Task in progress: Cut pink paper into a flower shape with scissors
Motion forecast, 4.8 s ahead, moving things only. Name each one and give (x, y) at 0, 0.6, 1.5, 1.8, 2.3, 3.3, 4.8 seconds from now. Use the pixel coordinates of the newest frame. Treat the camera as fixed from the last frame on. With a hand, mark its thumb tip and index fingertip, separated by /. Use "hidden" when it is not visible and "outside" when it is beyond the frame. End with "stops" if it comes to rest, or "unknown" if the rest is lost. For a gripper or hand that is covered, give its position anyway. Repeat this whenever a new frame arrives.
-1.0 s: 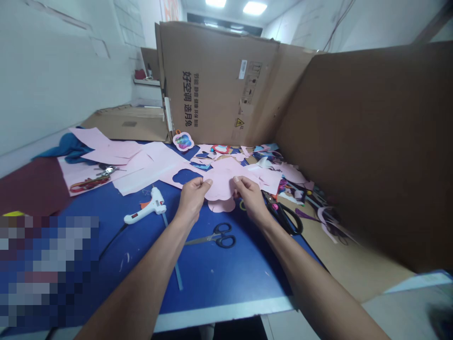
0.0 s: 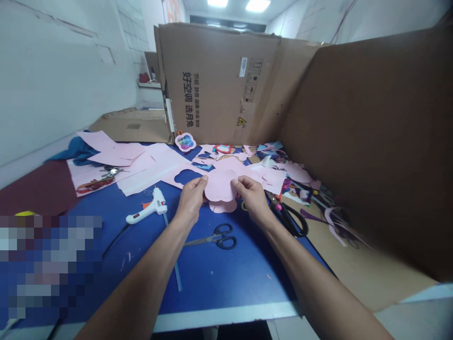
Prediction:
pink paper flower cutout: (220, 185) (223, 182) (220, 181) (220, 181) (219, 181) (214, 177) (215, 178)
left hand: (210, 175)/(209, 185) (215, 180)/(212, 186) (211, 179)/(208, 184) (211, 178)/(207, 183) (210, 178)/(207, 183) (204, 174)/(201, 178) (205, 175)/(203, 180)

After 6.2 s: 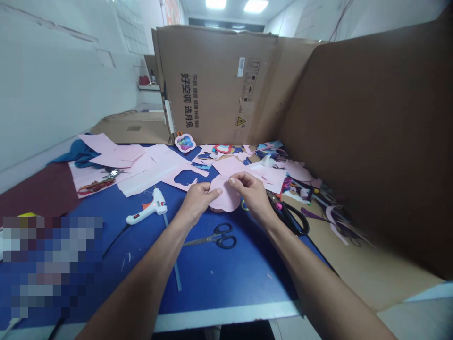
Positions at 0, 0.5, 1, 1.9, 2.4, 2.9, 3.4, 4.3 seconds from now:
pink paper flower cutout: (224, 194) (227, 198) (228, 202) (227, 201) (234, 192) (231, 194) (221, 184) (218, 183)
left hand: (225, 190)/(222, 192) (228, 194)/(223, 198) (228, 195)/(216, 202) (225, 192)/(218, 197) (206, 176)/(205, 184) (228, 186)/(221, 190) (213, 181)/(208, 187) (212, 178)/(209, 184)
right hand: (231, 180)/(232, 183) (230, 180)/(230, 186) (226, 184)/(228, 188) (226, 185)/(227, 188) (238, 177)/(239, 179) (233, 179)/(235, 183) (238, 173)/(239, 187) (229, 182)/(233, 187)

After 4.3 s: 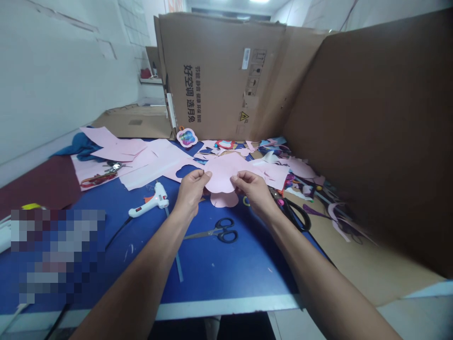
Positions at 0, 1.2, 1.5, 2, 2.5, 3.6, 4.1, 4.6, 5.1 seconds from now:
left hand: (214, 173)/(211, 179) (217, 182)/(215, 169) (221, 181)/(217, 163) (219, 183)/(218, 169) (218, 182)/(217, 168) (214, 180)/(215, 170) (212, 178)/(216, 175) (219, 182)/(222, 181) (220, 183)/(222, 187)
right hand: (231, 177)/(235, 182) (235, 176)/(243, 171) (238, 175)/(242, 172) (234, 179)/(237, 168) (231, 181)/(232, 170) (232, 177)/(232, 173) (233, 176)/(232, 175) (230, 180)/(229, 181) (228, 181)/(229, 183)

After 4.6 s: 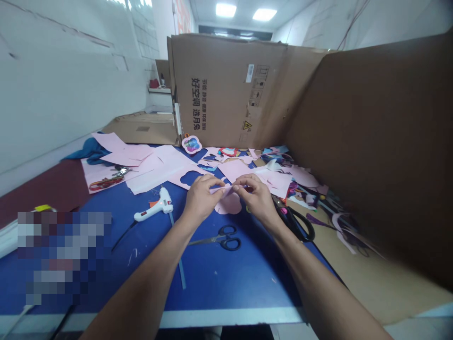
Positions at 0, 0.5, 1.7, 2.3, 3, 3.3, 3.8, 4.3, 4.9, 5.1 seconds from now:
pink paper flower cutout: (226, 190) (228, 191) (227, 197) (229, 195) (231, 195) (235, 191) (233, 193) (237, 191) (236, 194) (233, 192)
right hand: (235, 187)/(233, 187) (232, 188)/(233, 190) (233, 186)/(231, 187) (235, 184)/(234, 186) (235, 184)/(236, 187) (243, 179)/(244, 181) (237, 183)/(238, 185) (233, 188)/(237, 180) (248, 179)/(251, 173) (246, 175)/(244, 174)

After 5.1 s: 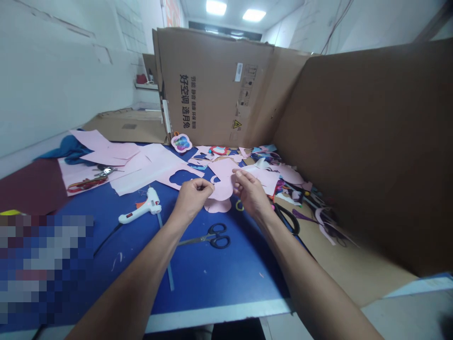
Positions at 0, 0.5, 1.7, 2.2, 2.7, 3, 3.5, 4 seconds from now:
pink paper flower cutout: (222, 191) (218, 200) (222, 187) (221, 176) (218, 176) (219, 176) (223, 175) (217, 182)
left hand: (215, 188)/(215, 191) (218, 191)/(217, 195) (213, 186)/(212, 191) (212, 187)/(213, 175) (217, 184)/(214, 190) (217, 185)/(213, 192) (214, 184)/(213, 190) (216, 183)/(215, 185)
right hand: (234, 174)/(233, 173) (220, 185)/(223, 189) (242, 169)/(240, 177) (234, 174)/(236, 183) (224, 180)/(225, 184) (224, 180)/(226, 186) (236, 173)/(236, 181) (228, 178)/(228, 187)

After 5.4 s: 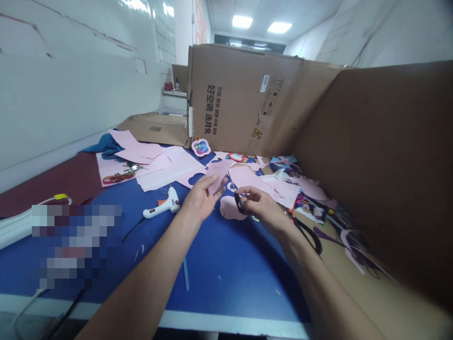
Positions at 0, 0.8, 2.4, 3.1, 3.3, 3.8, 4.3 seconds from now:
pink paper flower cutout: (218, 175) (219, 176) (225, 181) (211, 174) (207, 173) (209, 176) (211, 176)
small black-handled scissors: (238, 198) (254, 182) (254, 182) (242, 184) (232, 189) stops
left hand: (217, 176)/(217, 172) (222, 179)/(218, 175) (242, 190)/(240, 192) (228, 179)/(225, 181) stops
right hand: (241, 205)/(236, 194) (248, 188)/(248, 182) (244, 188)/(249, 181) (239, 192)/(237, 188) (232, 199)/(229, 197) (226, 203)/(229, 196) (228, 203)/(228, 193)

